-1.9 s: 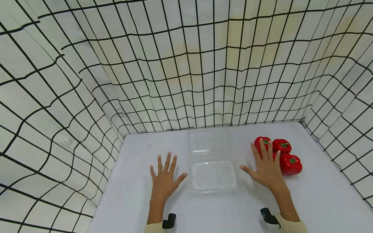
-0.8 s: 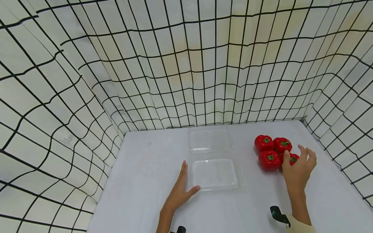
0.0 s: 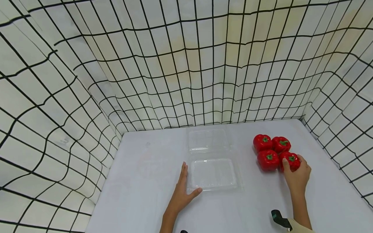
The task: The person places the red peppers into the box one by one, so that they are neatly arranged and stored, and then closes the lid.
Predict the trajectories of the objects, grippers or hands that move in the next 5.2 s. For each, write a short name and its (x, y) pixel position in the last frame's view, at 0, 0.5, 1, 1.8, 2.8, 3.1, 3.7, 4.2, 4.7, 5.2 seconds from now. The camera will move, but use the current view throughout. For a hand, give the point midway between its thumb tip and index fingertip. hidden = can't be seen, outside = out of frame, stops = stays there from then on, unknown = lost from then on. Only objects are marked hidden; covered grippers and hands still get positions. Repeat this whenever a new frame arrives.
red bell pepper: (290, 162) (291, 162) (291, 162) (303, 160) (255, 147) (239, 149) (213, 160) (203, 163) (199, 163) (201, 163)
right hand: (285, 157) (286, 157) (286, 159) (297, 158) (249, 147) (232, 148) (205, 158) (195, 161) stops

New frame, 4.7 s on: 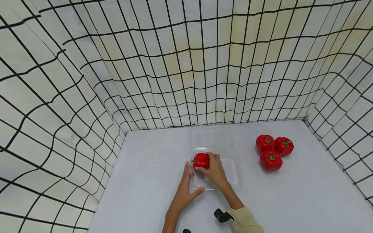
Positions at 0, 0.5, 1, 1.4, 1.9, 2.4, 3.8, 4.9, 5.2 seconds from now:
right hand: (194, 160) (197, 160) (197, 160) (198, 160) (198, 160) (202, 159) (256, 149) (264, 158) (264, 157)

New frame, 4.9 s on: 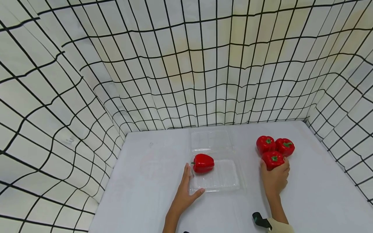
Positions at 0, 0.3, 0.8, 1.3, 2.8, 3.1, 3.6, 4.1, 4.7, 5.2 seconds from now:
red bell pepper: (273, 161) (273, 159) (264, 154) (252, 152) (225, 160) (225, 160) stops
right hand: (264, 159) (265, 158) (257, 152) (246, 152) (217, 159) (216, 160) stops

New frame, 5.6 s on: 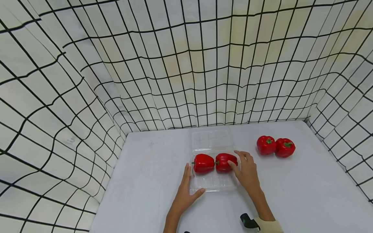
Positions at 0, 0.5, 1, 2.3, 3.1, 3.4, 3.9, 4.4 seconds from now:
red bell pepper: (285, 148) (285, 148) (285, 148) (291, 149) (293, 150) (282, 151) (260, 150) (238, 154)
right hand: (224, 157) (260, 152) (282, 149) (288, 149) (293, 149) (280, 146) (254, 148) (234, 153)

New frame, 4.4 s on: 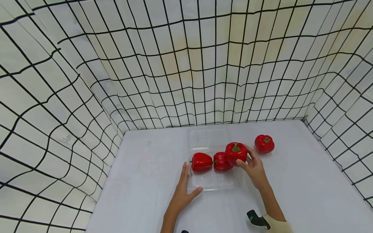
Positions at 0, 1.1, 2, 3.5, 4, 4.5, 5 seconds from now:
red bell pepper: (236, 153) (207, 175) (204, 177) stops
right hand: (232, 152) (198, 174) (198, 176) (196, 178) (197, 177) (199, 178) (206, 171)

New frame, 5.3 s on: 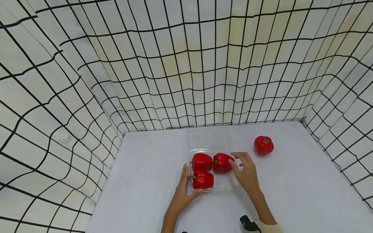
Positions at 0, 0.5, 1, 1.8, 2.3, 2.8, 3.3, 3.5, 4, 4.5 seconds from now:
red bell pepper: (263, 145) (263, 145) (264, 145) (261, 144) (258, 144) (247, 149) (237, 159) (234, 166) (229, 175) (228, 176)
right hand: (223, 158) (258, 146) (258, 145) (254, 146) (251, 144) (244, 149) (233, 159) (229, 164) (222, 172) (220, 175)

